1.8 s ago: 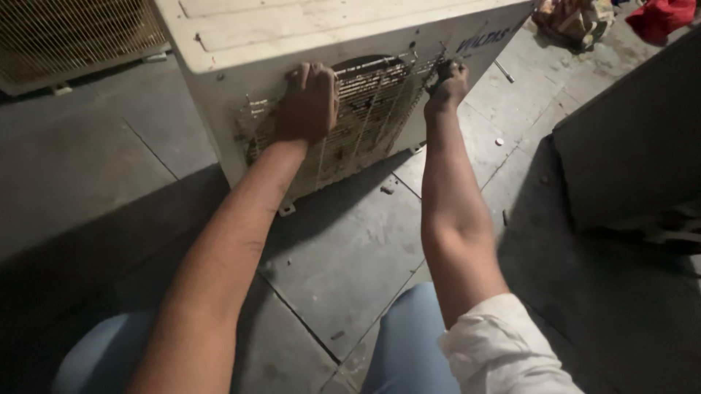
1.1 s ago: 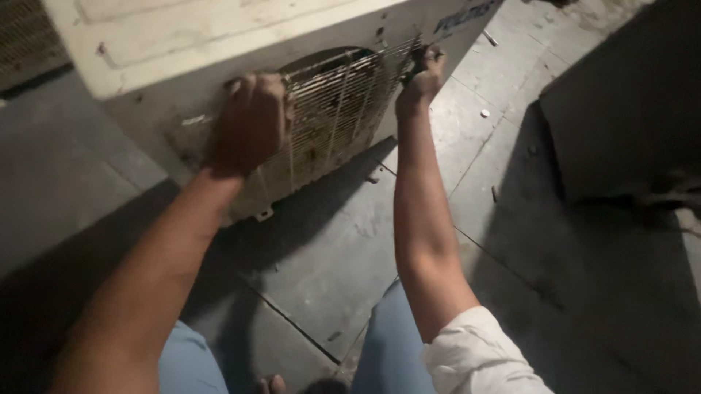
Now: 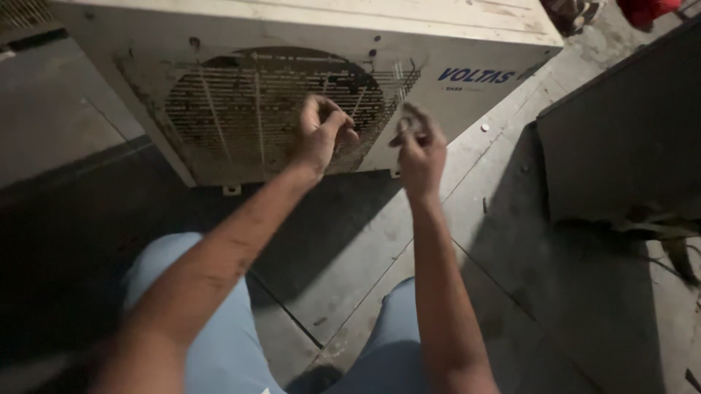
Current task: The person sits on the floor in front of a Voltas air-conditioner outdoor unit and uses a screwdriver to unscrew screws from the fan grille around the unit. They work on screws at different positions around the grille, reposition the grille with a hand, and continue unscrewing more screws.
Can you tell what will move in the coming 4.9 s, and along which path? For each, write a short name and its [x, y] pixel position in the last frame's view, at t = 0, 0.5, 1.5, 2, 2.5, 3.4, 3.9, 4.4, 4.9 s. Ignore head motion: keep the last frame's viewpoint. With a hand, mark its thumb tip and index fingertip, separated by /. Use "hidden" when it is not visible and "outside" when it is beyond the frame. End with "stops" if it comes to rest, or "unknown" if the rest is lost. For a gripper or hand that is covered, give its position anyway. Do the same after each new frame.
green-handled screwdriver: [406, 118] [393, 106] [412, 97] [415, 98] [418, 94] [417, 91] [419, 91] [416, 96] [414, 93]
dirty wire fan grille: [268, 120] [268, 122] [289, 126] [287, 119] [289, 117] stops
left hand: [336, 113]/[336, 111] [383, 80]/[399, 90] [407, 84]/[405, 97] [399, 63]/[407, 78] [402, 62]/[416, 69] [401, 50]/[416, 64] [403, 60]/[417, 68] [401, 63]/[414, 68] [396, 50]/[393, 77]
right hand: [404, 123]/[411, 102] [391, 120]/[393, 96] [420, 120]/[420, 103] [415, 101]/[424, 103] [424, 99]/[429, 96] [427, 93]/[414, 105] [419, 100]/[428, 95] [419, 109]/[424, 105] [425, 94]/[419, 95]

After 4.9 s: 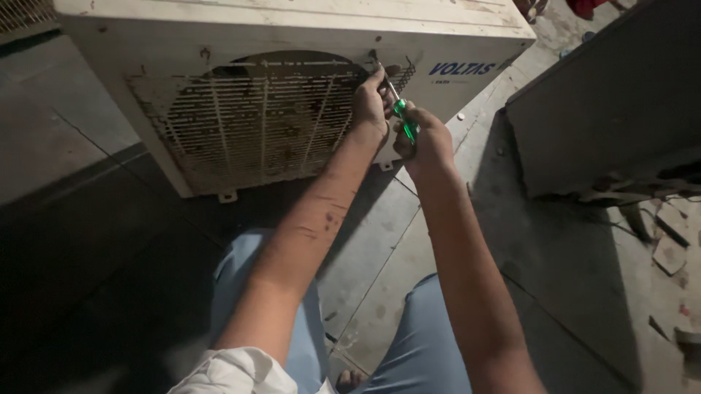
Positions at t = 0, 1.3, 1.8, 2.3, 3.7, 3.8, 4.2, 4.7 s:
green-handled screwdriver: [400, 105] [392, 98] [412, 60] [420, 158] [372, 151] [378, 150] [387, 126] [387, 124]
dirty wire fan grille: [269, 126] [265, 127] [263, 125] [260, 120] [252, 106] [252, 110] [252, 113] [254, 118]
left hand: [380, 59]/[378, 87] [376, 54]/[380, 74] [367, 69]/[379, 82] [351, 89]/[354, 110] [302, 120]/[295, 129] [308, 120]/[313, 133] [366, 104]/[355, 120] [362, 98]/[356, 113]
right hand: [412, 106]/[405, 107] [398, 104]/[396, 105] [398, 71]/[405, 70] [405, 156]/[407, 164] [374, 153]/[372, 142] [378, 154]/[378, 142] [389, 128]/[390, 118] [387, 127]/[387, 115]

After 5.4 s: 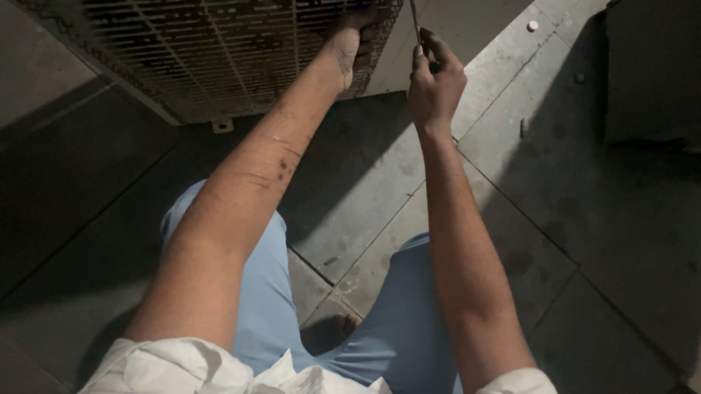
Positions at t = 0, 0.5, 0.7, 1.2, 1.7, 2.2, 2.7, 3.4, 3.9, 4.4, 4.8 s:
dirty wire fan grille: [241, 36] [242, 36] [243, 36] [235, 31] [225, 30] [222, 26] [220, 26] [233, 24] [240, 31] [234, 29] [230, 26]
left hand: [380, 2]/[379, 23] [380, 5]/[389, 19] [378, 6]/[390, 19] outside/[395, 7] outside/[386, 6] outside/[393, 6] outside/[398, 4] outside outside/[387, 8] outside/[389, 13] outside/[395, 9]
right hand: [421, 46]/[427, 26] [419, 46]/[421, 27] [425, 50]/[420, 34] [430, 49]/[422, 43] [424, 48]/[416, 47] [426, 45]/[418, 40] [430, 45]/[422, 50] [414, 41]/[428, 30] [421, 47]/[430, 34] [429, 65]/[432, 45] [424, 53]/[440, 48]

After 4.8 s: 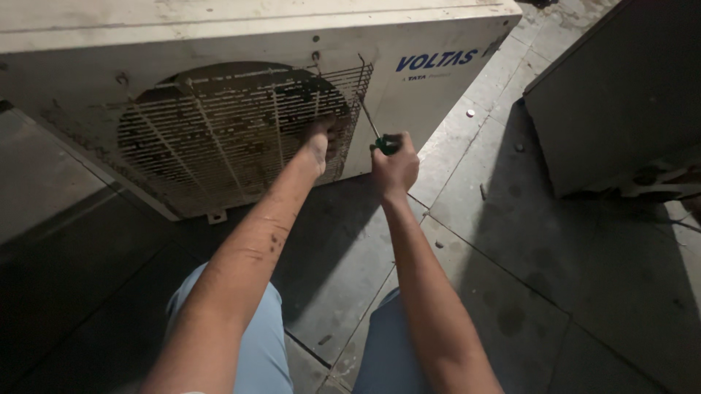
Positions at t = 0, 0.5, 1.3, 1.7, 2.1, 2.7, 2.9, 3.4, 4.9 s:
green-handled screwdriver: [379, 139] [372, 135] [368, 138] [365, 124] [368, 144] [369, 137] [367, 150] [303, 196] [322, 185]
dirty wire fan grille: [221, 142] [221, 141] [222, 143] [227, 139] [236, 138] [230, 140] [231, 140] [224, 143] [227, 146]
left hand: [337, 105]/[348, 118] [335, 104]/[349, 114] [346, 100]/[340, 126] [366, 93]/[376, 99] [368, 109]/[383, 115] [370, 101]/[381, 109] [377, 97]/[386, 105] [323, 158]/[317, 170] [331, 153]/[336, 163]
right hand: [377, 145]/[389, 139] [375, 136]/[375, 146] [367, 141]/[379, 136] [356, 125]/[370, 122] [376, 127]/[362, 138] [360, 126]/[380, 125] [373, 129]/[361, 131] [365, 94]/[357, 90] [356, 78]/[357, 82]

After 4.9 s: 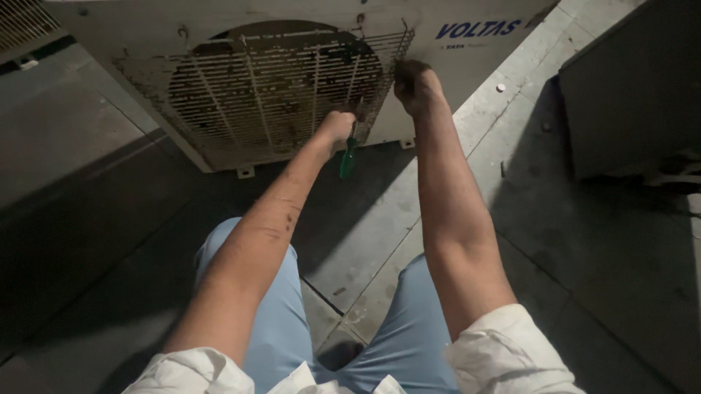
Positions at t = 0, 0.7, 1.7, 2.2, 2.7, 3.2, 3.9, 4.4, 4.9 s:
green-handled screwdriver: [350, 147] [379, 143] [415, 110] stops
left hand: [362, 115]/[365, 125] [384, 91]/[390, 100] [419, 65]/[419, 71] [420, 64]/[425, 63] [422, 66]/[419, 74] [421, 64]/[420, 70] [426, 60]/[415, 82] [427, 64]/[423, 80] [423, 67]/[426, 74]
right hand: [395, 39]/[396, 43] [379, 118]/[360, 125] [416, 112]/[414, 103] [431, 106]/[420, 108] [431, 112]/[416, 110] [429, 111]/[420, 112] [431, 107]/[423, 109] [428, 108]/[417, 110] [430, 105]/[418, 106]

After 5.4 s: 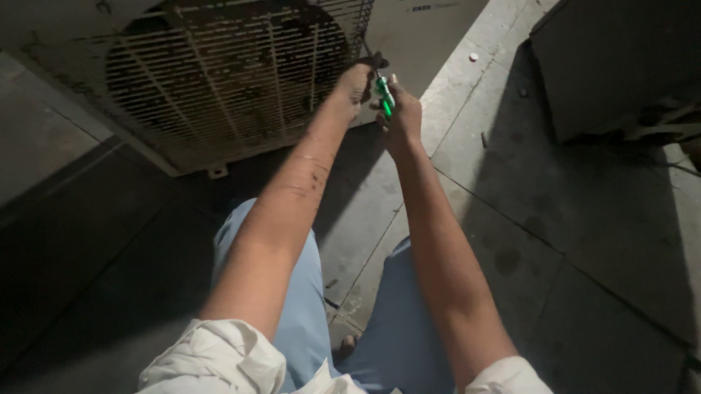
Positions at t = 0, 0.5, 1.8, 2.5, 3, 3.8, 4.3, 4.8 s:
green-handled screwdriver: [380, 82] [386, 84] [264, 229] [252, 238] [256, 187] [326, 16] [323, 54] hidden
dirty wire fan grille: [217, 83] [218, 85] [247, 87] [247, 87] [247, 87] [255, 90] [235, 107] hidden
left hand: [393, 33]/[405, 48] [388, 32]/[408, 49] [239, 190]/[256, 189] [225, 204]/[230, 211] [245, 142]/[258, 147] outside outside [289, 247]/[280, 230]
right hand: [391, 77]/[380, 83] [382, 86]/[393, 77] [287, 182]/[284, 196] [305, 200]/[301, 212] [275, 156]/[269, 171] [328, 40]/[333, 12] [339, 72]/[326, 35] unknown

